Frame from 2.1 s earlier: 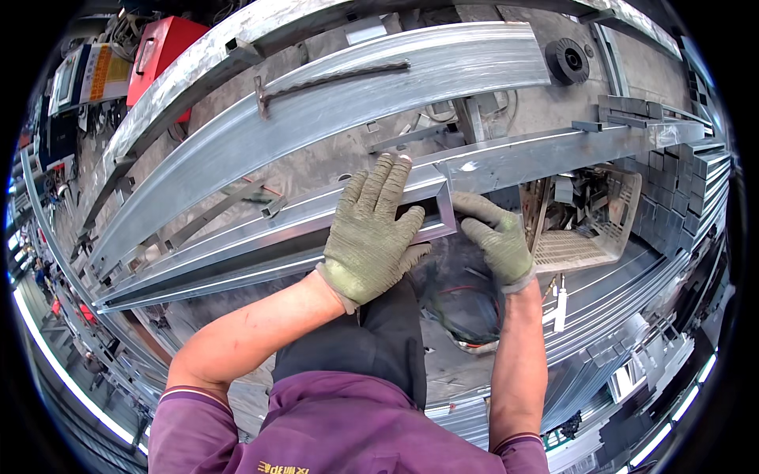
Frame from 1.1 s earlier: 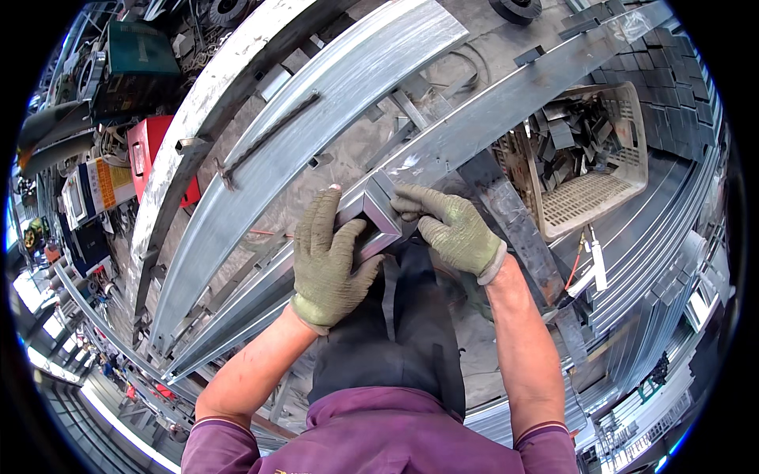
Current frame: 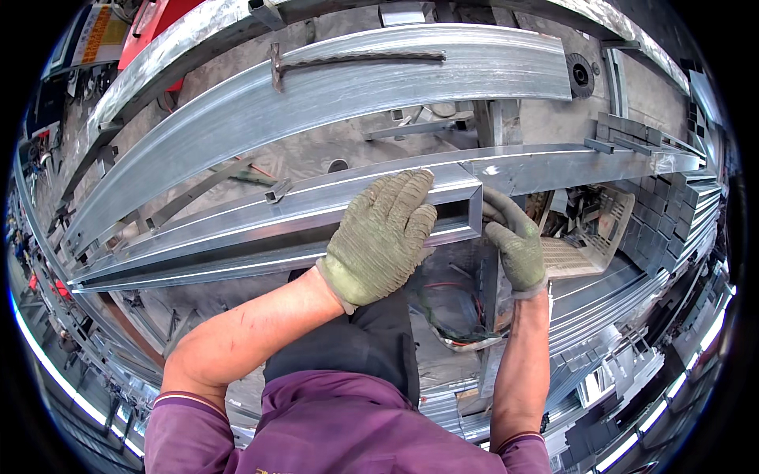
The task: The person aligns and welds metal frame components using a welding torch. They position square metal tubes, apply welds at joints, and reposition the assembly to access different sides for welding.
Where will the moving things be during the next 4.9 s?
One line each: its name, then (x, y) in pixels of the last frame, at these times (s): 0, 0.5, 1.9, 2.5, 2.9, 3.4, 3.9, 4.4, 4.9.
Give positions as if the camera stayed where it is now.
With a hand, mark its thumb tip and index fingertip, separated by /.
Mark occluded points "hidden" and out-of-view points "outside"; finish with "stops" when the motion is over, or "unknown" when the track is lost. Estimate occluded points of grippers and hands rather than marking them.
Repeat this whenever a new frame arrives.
silver handheld welding torch: (548, 313) (548, 313) (548, 313) (548, 313) (548, 313) (546, 319) (574, 361) (587, 452) (556, 454)
long steel channel frame: (267, 237) (271, 242) (258, 271) (292, 245) (259, 281) (253, 270) (235, 268) (217, 236) (227, 226)
left hand: (418, 252)/(429, 214) (418, 251)/(429, 214) (397, 231)/(444, 198) (382, 217)/(424, 183) (392, 230)/(434, 195) (398, 232)/(439, 196) (409, 230)/(460, 198) (419, 234)/(468, 202) (422, 235)/(468, 201)
right hand: (489, 230)/(480, 190) (491, 228)/(480, 188) (474, 240)/(470, 222) (522, 338)/(522, 337) (515, 312)/(509, 312) (518, 312)/(513, 316) (528, 341)/(529, 338) (491, 366)/(507, 354) (419, 341)/(433, 339)

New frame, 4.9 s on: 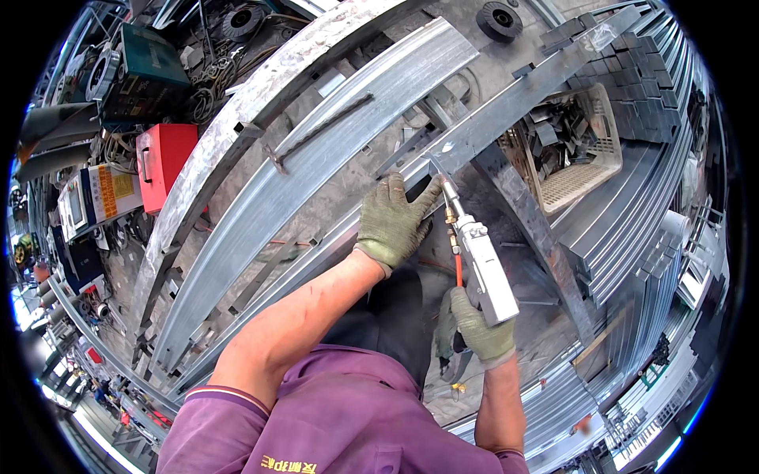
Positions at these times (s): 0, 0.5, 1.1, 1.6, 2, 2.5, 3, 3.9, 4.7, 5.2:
silver handheld welding torch: (484, 267) (459, 249) (440, 235) (437, 236) (437, 237) (436, 239) (432, 240) (471, 259) (483, 224) (528, 210)
long steel channel frame: (291, 273) (286, 279) (283, 278) (283, 277) (284, 278) (283, 278) (283, 279) (281, 279) (289, 289) (299, 289)
left hand: (427, 219)/(440, 177) (428, 218)/(435, 183) (429, 219)/(436, 186) (430, 218)/(436, 187) (430, 219)/(436, 186) (429, 217)/(435, 187) (428, 218)/(436, 187) (428, 218)/(445, 184) (394, 258)/(375, 203) (383, 262)/(354, 210)
right hand: (457, 293)/(465, 286) (448, 285)/(457, 272) (444, 279)/(452, 271) (444, 280)/(453, 275) (444, 283)/(453, 278) (446, 285)/(455, 280) (448, 288)/(459, 275) (474, 302)/(482, 293) (526, 281)/(532, 261) (571, 245)/(564, 230)

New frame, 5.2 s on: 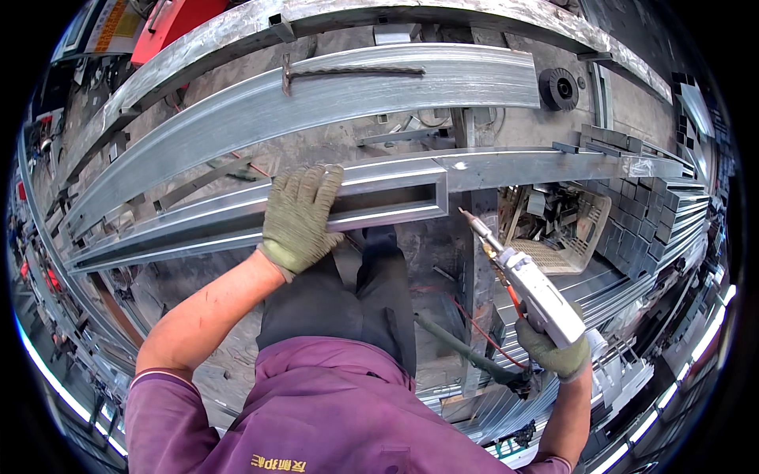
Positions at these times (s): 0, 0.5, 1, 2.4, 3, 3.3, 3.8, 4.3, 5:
silver handheld welding torch: (534, 290) (528, 268) (525, 259) (528, 257) (528, 263) (534, 265) (531, 261) (529, 244) (515, 262)
long steel channel frame: (237, 220) (220, 221) (217, 221) (218, 221) (219, 220) (224, 218) (215, 218) (220, 218) (204, 209)
left hand: (335, 235)/(340, 170) (337, 231)/(336, 166) (335, 229)/(336, 166) (334, 226)/(336, 167) (336, 226)/(336, 167) (335, 225)/(331, 167) (332, 227)/(321, 164) (344, 225)/(339, 163) (374, 205)/(373, 163)
right hand: (523, 324)/(526, 308) (526, 300)/(524, 277) (529, 292)/(524, 271) (534, 283)/(535, 269) (535, 287)/(533, 272) (526, 297)/(528, 281) (509, 288)/(514, 276) (497, 269)/(502, 264) (473, 283)/(476, 269)

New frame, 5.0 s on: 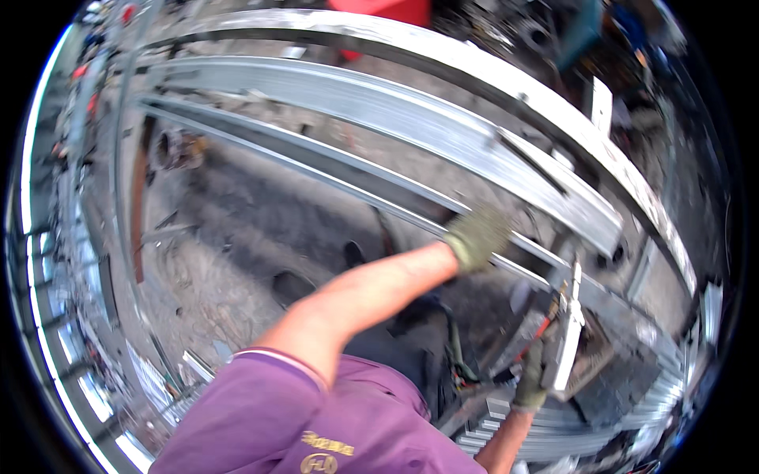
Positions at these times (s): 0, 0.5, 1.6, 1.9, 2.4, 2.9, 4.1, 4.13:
silver handheld welding torch: (567, 338) (455, 235) (220, 217) (218, 180) (380, 109) (368, 102) (321, 116) (321, 116)
long steel channel frame: (332, 166) (332, 148) stops
left hand: (490, 257)/(506, 229) (279, 253)/(279, 243) (306, 249)/(309, 229) (300, 227)/(299, 216) (409, 187)/(408, 175) (362, 156)/(362, 150) (327, 142)/(327, 142) (327, 141)/(327, 141)
right hand: (535, 342)/(536, 335) (428, 250)/(434, 236) (237, 244)/(232, 207) (302, 284)/(331, 261) (539, 368)/(532, 364) (564, 352)/(550, 361) (560, 343)/(558, 343) (560, 343)/(558, 342)

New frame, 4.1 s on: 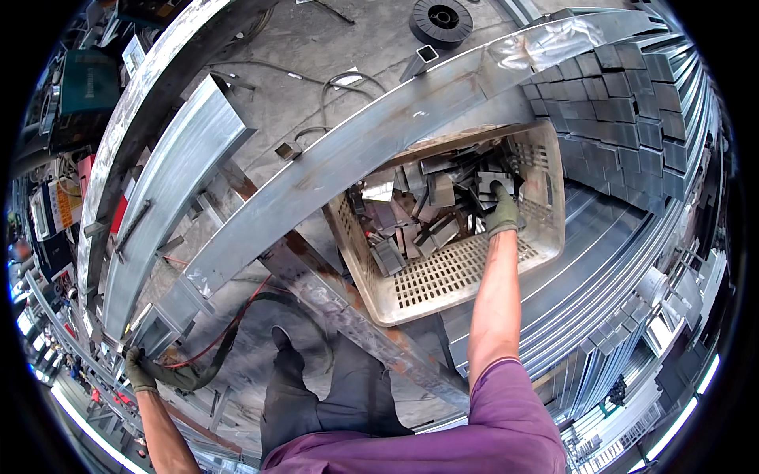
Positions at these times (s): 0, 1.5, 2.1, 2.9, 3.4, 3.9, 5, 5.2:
silver handheld welding torch: (115, 347) (147, 413) (169, 438) (136, 402) stops
bunch of short metal offcuts: (493, 187) (246, 405) (152, 388) (101, 374) (107, 359) (109, 352) stops
left hand: (130, 348)/(132, 345) (172, 409)/(168, 407) (165, 426)/(166, 428) (136, 398)/(136, 398) stops
right hand: (492, 183)/(492, 182) (265, 409)/(259, 378) (154, 388)/(154, 367) (101, 372)/(102, 363) (105, 353)/(107, 352) (109, 351)/(110, 343) (108, 380)/(107, 381) (112, 385)/(112, 387)

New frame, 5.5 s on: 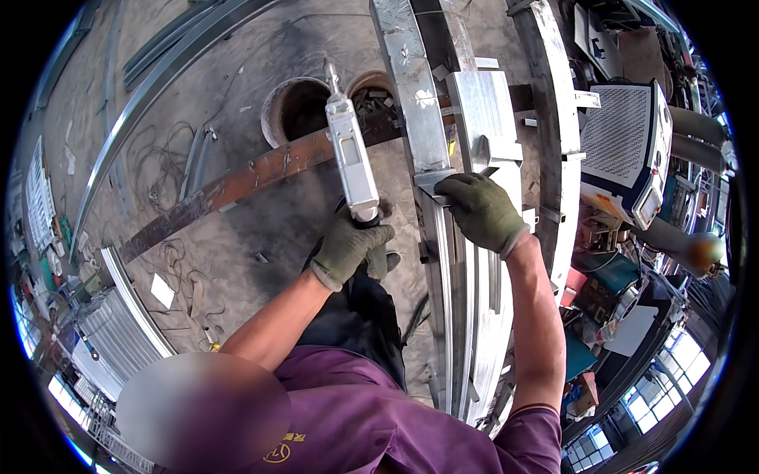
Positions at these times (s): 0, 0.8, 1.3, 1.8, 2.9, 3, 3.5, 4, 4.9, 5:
silver handheld welding torch: (352, 156) (418, 134) (395, 120) (406, 126) (413, 138) (411, 140) (336, 168) (501, 279) (526, 299) (527, 297)
metal-handled hammer with stubby head: (493, 263) (490, 247) (489, 239) (512, 241) (466, 222) (462, 223) (501, 249) (505, 254) stops
left hand: (391, 233)/(386, 217) (429, 218)/(427, 190) (409, 212)/(417, 196) (409, 211)/(419, 196) (415, 218)/(418, 198) (412, 218)/(415, 199) (381, 251)/(380, 239) (452, 324)/(454, 294) (433, 210)/(419, 171) (433, 210)/(419, 171)
right hand: (455, 203)/(442, 189) (445, 206)/(438, 178) (486, 271)/(503, 263) (500, 278)/(501, 277) (472, 274)/(477, 263) (469, 272)/(473, 264) (498, 282)/(506, 280) (461, 320)/(472, 299) (509, 306)/(501, 304) (510, 307)/(504, 307)

